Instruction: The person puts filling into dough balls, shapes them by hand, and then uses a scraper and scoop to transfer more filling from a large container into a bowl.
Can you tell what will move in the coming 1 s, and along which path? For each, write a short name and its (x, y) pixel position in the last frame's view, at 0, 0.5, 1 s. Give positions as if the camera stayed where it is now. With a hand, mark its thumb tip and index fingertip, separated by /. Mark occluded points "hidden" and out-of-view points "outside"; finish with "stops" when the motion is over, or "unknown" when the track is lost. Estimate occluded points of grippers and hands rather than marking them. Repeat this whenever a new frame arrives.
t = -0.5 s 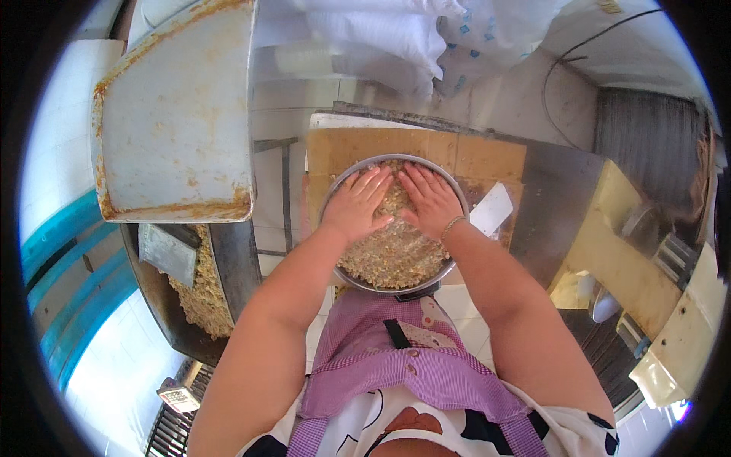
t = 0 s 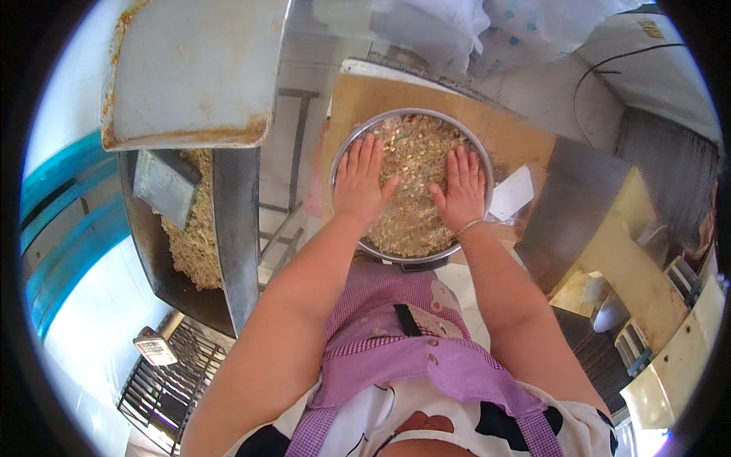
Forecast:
left hand: (395, 178)/(381, 141) (397, 188)/(378, 158) (456, 227)/(464, 196)
right hand: (429, 184)/(448, 149) (419, 200)/(448, 174) (425, 196)/(430, 165)

